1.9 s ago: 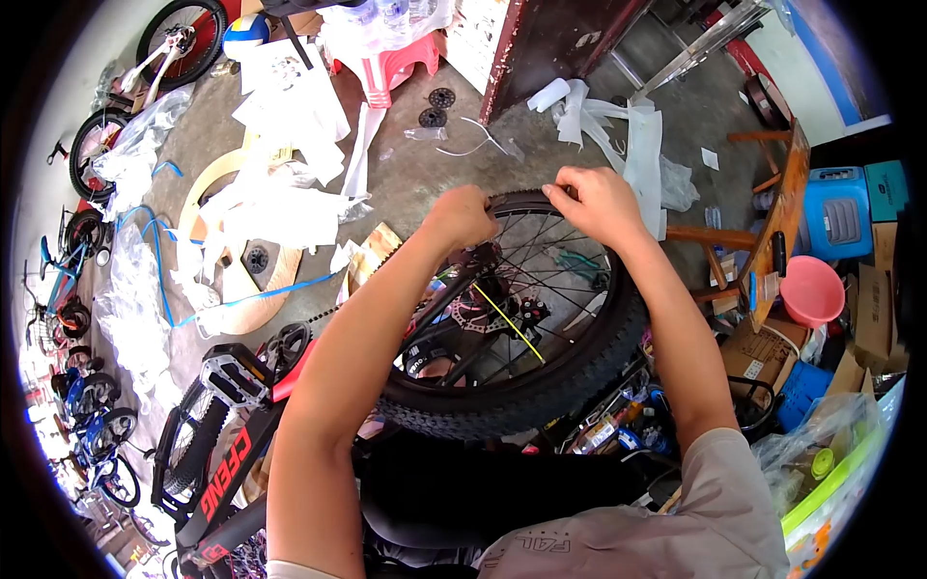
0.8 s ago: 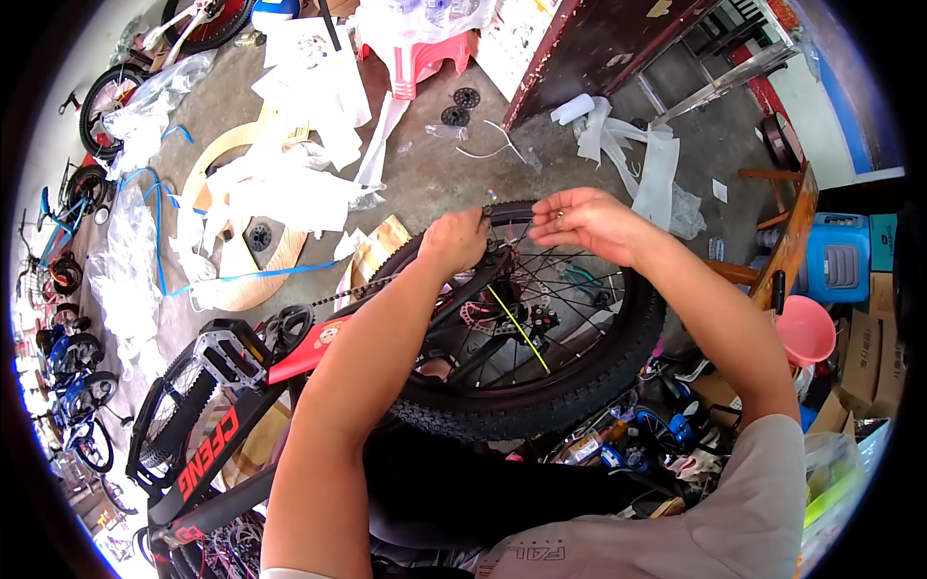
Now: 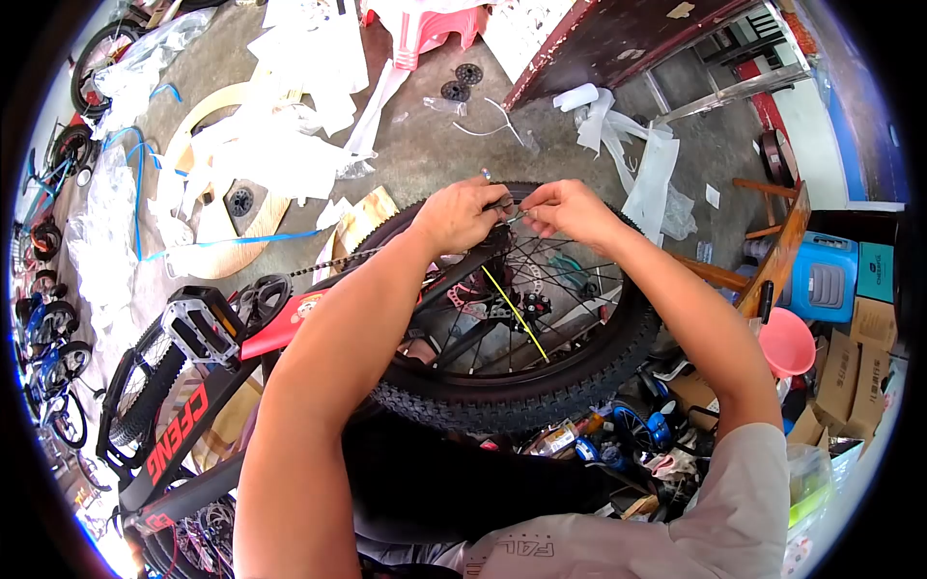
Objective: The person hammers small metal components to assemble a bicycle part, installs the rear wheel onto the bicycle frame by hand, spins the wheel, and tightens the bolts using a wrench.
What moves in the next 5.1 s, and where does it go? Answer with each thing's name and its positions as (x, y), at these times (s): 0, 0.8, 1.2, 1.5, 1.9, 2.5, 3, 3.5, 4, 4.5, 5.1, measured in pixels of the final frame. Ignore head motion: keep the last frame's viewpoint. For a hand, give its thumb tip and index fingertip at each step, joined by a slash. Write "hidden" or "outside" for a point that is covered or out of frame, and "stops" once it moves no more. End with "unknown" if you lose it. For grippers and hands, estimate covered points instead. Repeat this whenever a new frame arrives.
left hand: (497, 214)/(501, 208) (494, 213)/(498, 206) (493, 213)/(497, 207) (493, 213)/(499, 205) (494, 213)/(497, 209) (492, 212)/(496, 209) (493, 212)/(496, 208) (493, 212)/(497, 208) (494, 211)/(497, 207) (494, 212)/(495, 208) (495, 200)/(487, 193)
right hand: (528, 212)/(522, 212) (519, 224)/(515, 217) (520, 228)/(516, 216) (520, 229)/(516, 217) (515, 218)/(518, 227) (525, 221)/(526, 235) (540, 210)/(522, 213) (544, 212)/(524, 215) (543, 218)/(525, 222) (541, 219)/(523, 220) (541, 216)/(521, 216)

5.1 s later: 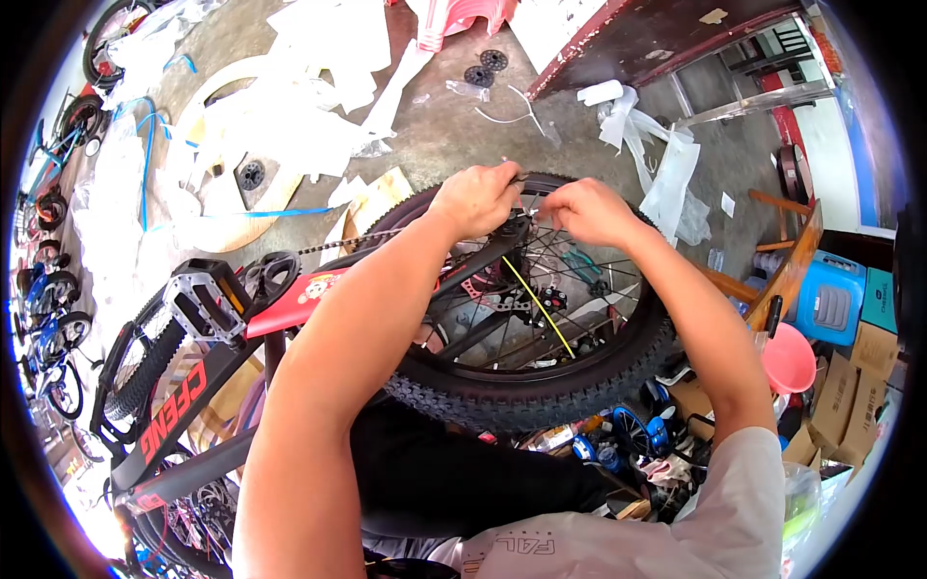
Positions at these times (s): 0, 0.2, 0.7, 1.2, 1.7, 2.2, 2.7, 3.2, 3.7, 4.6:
metal open-end wrench: (521, 178) (522, 179) (513, 184) (507, 143) (550, 165) (541, 165) (514, 173) (561, 177) (542, 169) (532, 173)
left hand: (518, 189)/(510, 181) (519, 188)/(507, 183) (515, 178)/(502, 177) (522, 118)/(514, 158) (579, 179)/(529, 183) (561, 172)/(526, 177) (525, 153)/(510, 177) (571, 195)/(540, 186) (560, 165)/(527, 181) (550, 153)/(523, 178)
right hand: (564, 209)/(543, 207) (559, 207)/(543, 207) (531, 208)/(537, 203) (552, 188)/(554, 185) (557, 189)/(563, 187) (554, 193)/(562, 190) (554, 196)/(559, 192) (558, 195)/(568, 191) (555, 195)/(562, 192) (555, 196)/(561, 193)

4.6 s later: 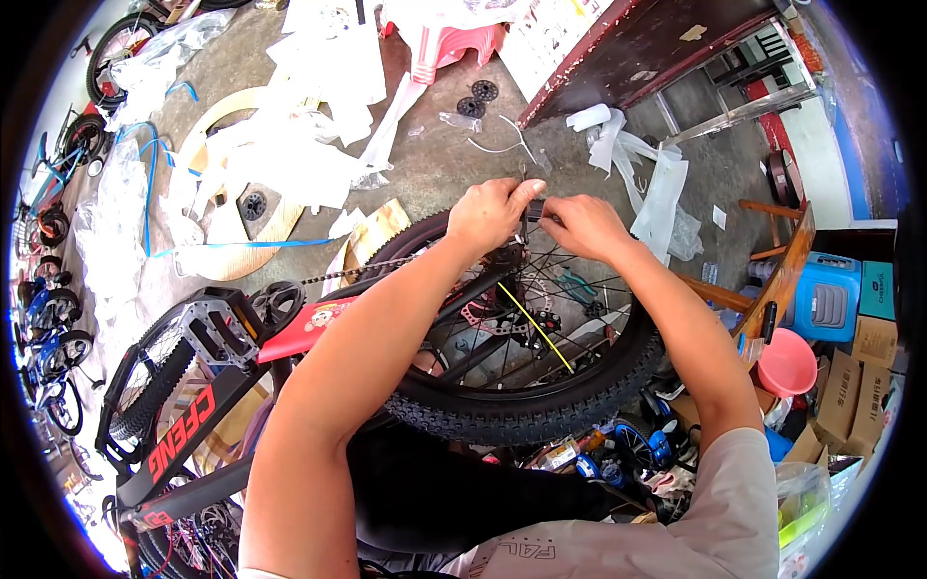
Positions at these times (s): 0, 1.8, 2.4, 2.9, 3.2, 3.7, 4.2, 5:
metal open-end wrench: (523, 203) (515, 209) (519, 199) (534, 196) (530, 197) (523, 202) (514, 206) (487, 169)
left hand: (539, 183)/(515, 207) (523, 178)/(514, 213) (531, 170)/(504, 188) (551, 200)/(520, 209) (547, 193)/(518, 206) (540, 186)/(516, 208) (526, 177)/(516, 211) (496, 169)/(488, 184)

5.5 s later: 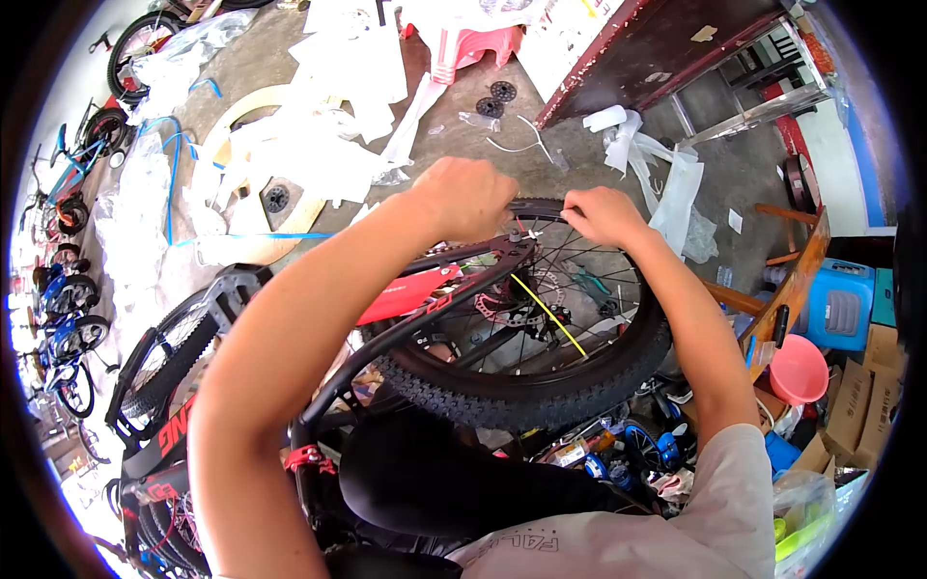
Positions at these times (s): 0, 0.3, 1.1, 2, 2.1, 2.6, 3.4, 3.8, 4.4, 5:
black and red bicycle: (345, 318) (322, 339) (295, 395) (300, 393) (299, 388) (304, 384) stops
rear bicycle wheel with knobby tire: (521, 307) (515, 297) (524, 303) (520, 290) (524, 303) (535, 323) (531, 311) (526, 301) (523, 297) (522, 292)
metal open-end wrench: (461, 193) (405, 232) (257, 564) (270, 543) stops
left hand: (508, 217)/(489, 206) (415, 291)/(392, 274) outside/(243, 544) (295, 550)/(277, 533) (290, 550)/(274, 531) (286, 552)/(270, 533) (286, 553)/(266, 530) (285, 554)/(264, 528) stops
right hand: (567, 215)/(572, 213) (574, 206)/(577, 202) (665, 342)/(677, 303) (686, 276)/(666, 253) (676, 337)/(669, 303) (647, 398)/(679, 339) (669, 350)/(683, 306) (682, 313)/(686, 282) (678, 297)/(681, 271) (672, 270)/(651, 262)

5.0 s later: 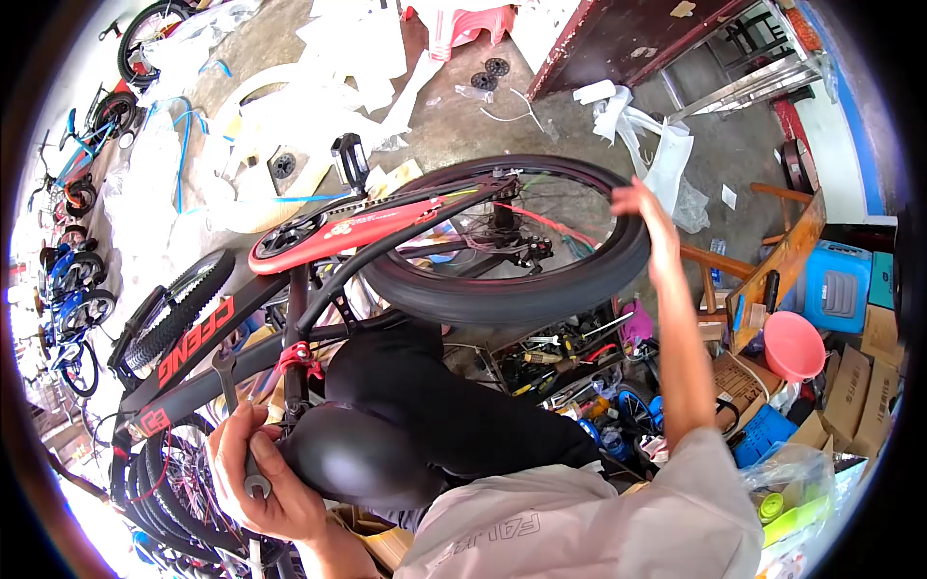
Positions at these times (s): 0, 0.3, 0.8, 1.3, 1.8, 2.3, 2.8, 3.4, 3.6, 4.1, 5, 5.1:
metal open-end wrench: (237, 423) (236, 419) (232, 415) (238, 419) (239, 412) (314, 299) (524, 322) (409, 226) (393, 213) (410, 246) (397, 268) (396, 270)
left hand: (249, 433)/(236, 403) (252, 434)/(239, 406) (247, 433)/(235, 401) (250, 434)/(239, 406) (253, 424)/(244, 399) (357, 410)/(337, 336) (484, 321)/(508, 313) (421, 227)/(404, 248) (400, 202)/(391, 223) (406, 218)/(404, 239) (398, 261)/(390, 261) (384, 278)/(377, 271)
right hand: (644, 208)/(626, 204) (634, 264)/(637, 222) (627, 381)/(612, 305) (621, 394)/(607, 316) (594, 395)/(566, 337) (528, 355)/(530, 320) (543, 340)/(552, 322) (611, 265)/(615, 252) (623, 251)/(623, 244) (613, 249)/(615, 243) (606, 242)/(607, 236) (603, 242)/(603, 236)

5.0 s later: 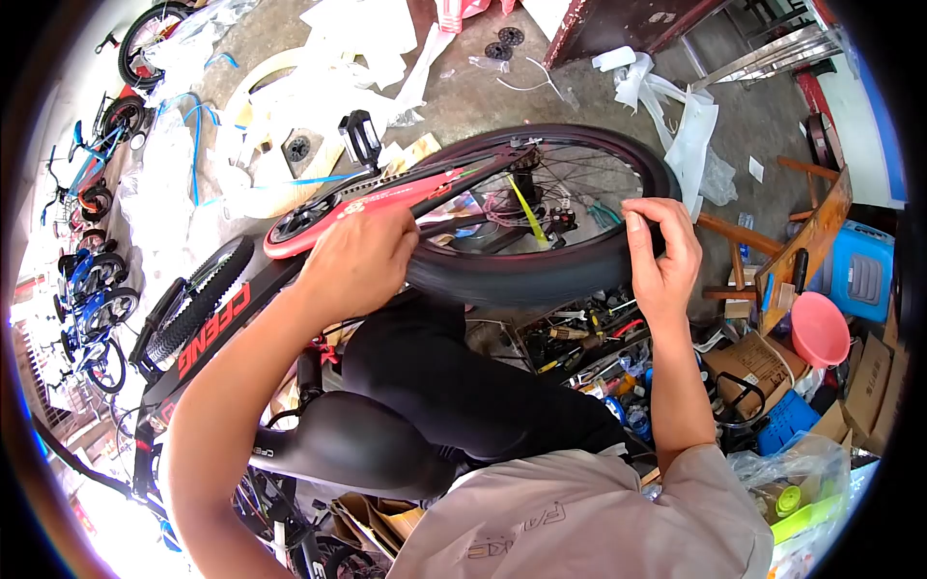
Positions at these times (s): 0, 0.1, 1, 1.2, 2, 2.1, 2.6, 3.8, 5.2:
black and red bicycle: (307, 261) (307, 261) (307, 261) (307, 261) (307, 261) (307, 261) (307, 261) (300, 250) (256, 260)
rear bicycle wheel with knobby tire: (530, 210) (528, 208) (529, 210) (528, 210) (528, 210) (528, 210) (528, 210) (522, 181) (313, 291)
metal open-end wrench: (411, 246) (409, 248) (410, 251) (418, 228) hidden hidden hidden hidden hidden
left hand: (410, 239)/(403, 239) (397, 257)/(391, 250) (394, 265)/(388, 256) (394, 244)/(384, 235) (140, 479)/(114, 492) (155, 509)/(138, 543) (205, 511)/(197, 528) (177, 511)/(157, 517) (389, 343)/(389, 340)
right hand: (631, 214)/(632, 208) (628, 214)/(628, 208) (613, 217)/(612, 215) (598, 229)/(610, 200) (578, 268)/(577, 259) (567, 261)/(567, 253) (567, 274)/(568, 270) (549, 297)/(549, 294) (269, 368)/(259, 343)

